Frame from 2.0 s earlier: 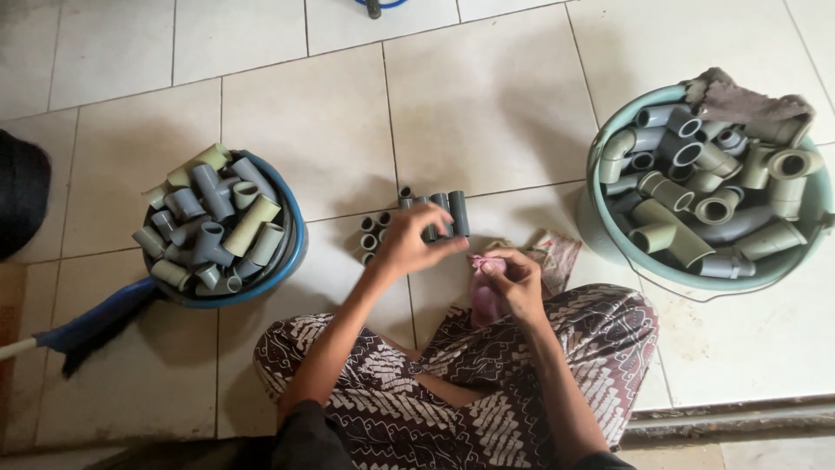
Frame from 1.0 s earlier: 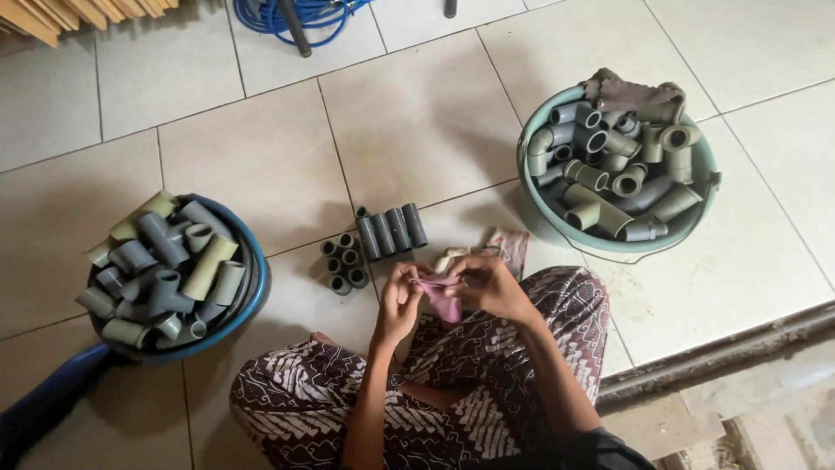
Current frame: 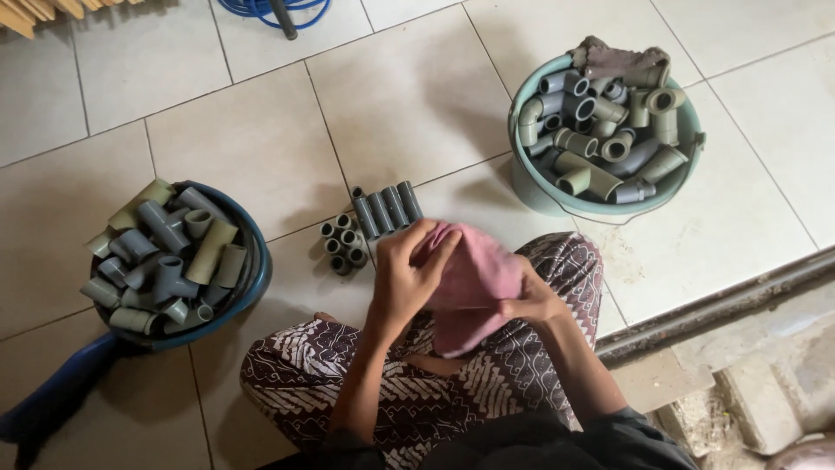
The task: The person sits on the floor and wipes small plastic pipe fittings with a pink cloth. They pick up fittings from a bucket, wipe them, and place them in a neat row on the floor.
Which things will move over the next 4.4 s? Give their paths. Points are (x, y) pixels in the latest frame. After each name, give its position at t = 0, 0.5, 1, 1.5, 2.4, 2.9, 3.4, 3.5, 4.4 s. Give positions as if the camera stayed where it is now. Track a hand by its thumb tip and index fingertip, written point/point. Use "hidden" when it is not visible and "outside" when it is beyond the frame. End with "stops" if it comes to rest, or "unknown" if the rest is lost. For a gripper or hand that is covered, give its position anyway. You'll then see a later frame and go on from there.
pink cloth: (470, 281) (497, 247) (517, 244) (496, 275) (492, 245) (451, 259) (470, 253) (473, 237) (446, 263)
short grey-green pipe fitting: (575, 142) (575, 142) (575, 142) (585, 146) (435, 220) (408, 239) (405, 236) (418, 235) (419, 238)
left hand: (460, 238)/(455, 235) (495, 257)/(484, 257) (525, 209)/(515, 207) (569, 153)/(592, 132) (430, 218)/(427, 202) (409, 241)/(400, 230) (408, 239)/(390, 221) (426, 238)/(408, 216) (426, 239)/(417, 221)
right hand: (470, 315)/(468, 301) (502, 247)/(491, 240) (508, 221)/(519, 225) (476, 225)/(475, 229) (480, 206)/(488, 215) (439, 232)/(439, 237) (470, 221)/(478, 218) (469, 213)/(488, 217) (435, 247)/(436, 234)

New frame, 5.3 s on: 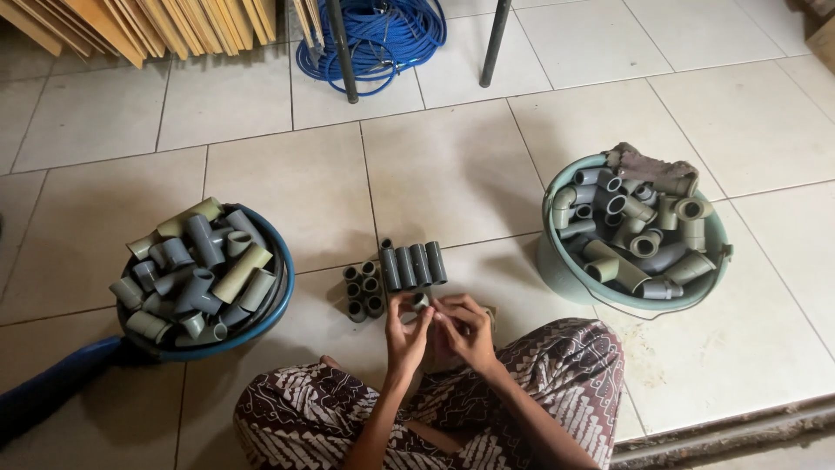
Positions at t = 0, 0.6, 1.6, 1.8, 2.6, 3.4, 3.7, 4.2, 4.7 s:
left hand: (432, 308)/(415, 296) (431, 310)/(422, 300) (422, 293)/(427, 288) (418, 297)/(425, 291) (420, 303)/(417, 303) (431, 305)/(419, 291) (418, 294)/(423, 281) (423, 293)/(415, 281) (415, 294)/(409, 292)

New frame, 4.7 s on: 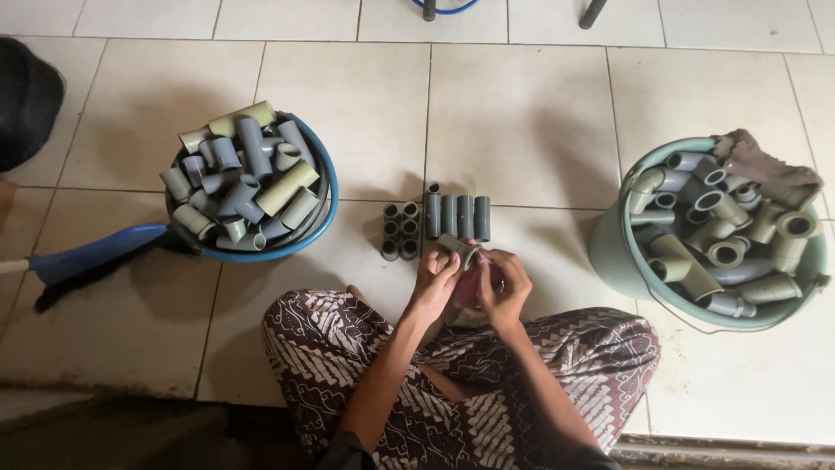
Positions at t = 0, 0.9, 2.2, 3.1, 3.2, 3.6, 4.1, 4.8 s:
pink cloth: (474, 283) (467, 283) (493, 300) (486, 299) (489, 301) (491, 292) (487, 288) (481, 291)
short grey-green pipe fitting: (457, 249) (450, 248) (476, 266) (470, 267) (471, 268) (465, 253) (472, 264) (471, 262)
left hand: (463, 246)/(457, 242) (460, 253)/(448, 229) (490, 271)/(480, 257) (476, 266)/(473, 260) (477, 268)/(476, 258) (471, 262)/(465, 240) (484, 267)/(483, 256) (475, 262)/(475, 254)
right hand: (482, 257)/(481, 252) (471, 260)/(470, 263) (491, 263)/(490, 266) (488, 273)/(483, 274) (489, 274)/(484, 274) (504, 261)/(498, 262) (491, 257)/(490, 258) (489, 257)/(487, 263)

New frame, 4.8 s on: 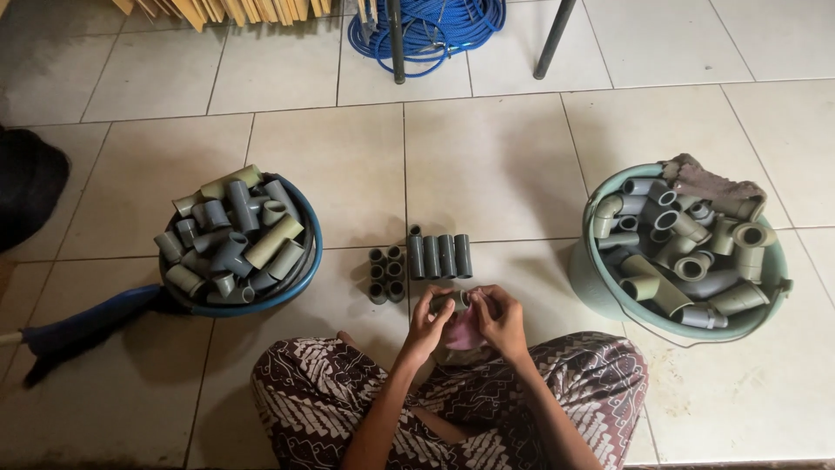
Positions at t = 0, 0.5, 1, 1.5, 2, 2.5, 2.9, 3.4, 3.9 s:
short grey-green pipe fitting: (451, 302) (448, 295) (440, 287) (437, 286) (450, 289) (452, 295) (451, 292) stops
left hand: (456, 301)/(455, 293) (452, 288)/(449, 286) (445, 290)/(436, 272) (445, 294)/(433, 272) (461, 304)/(452, 272) (467, 308)/(456, 289) (458, 298)/(451, 281) (461, 300)/(448, 289) (454, 301)/(447, 290)
right hand: (467, 295)/(467, 302) (461, 300)/(460, 298) (454, 301)/(452, 303) (445, 308)/(448, 308) (463, 286)/(465, 286) (464, 292)/(464, 293) (464, 298)/(463, 294) (466, 298)/(465, 297) (467, 306)/(460, 302)

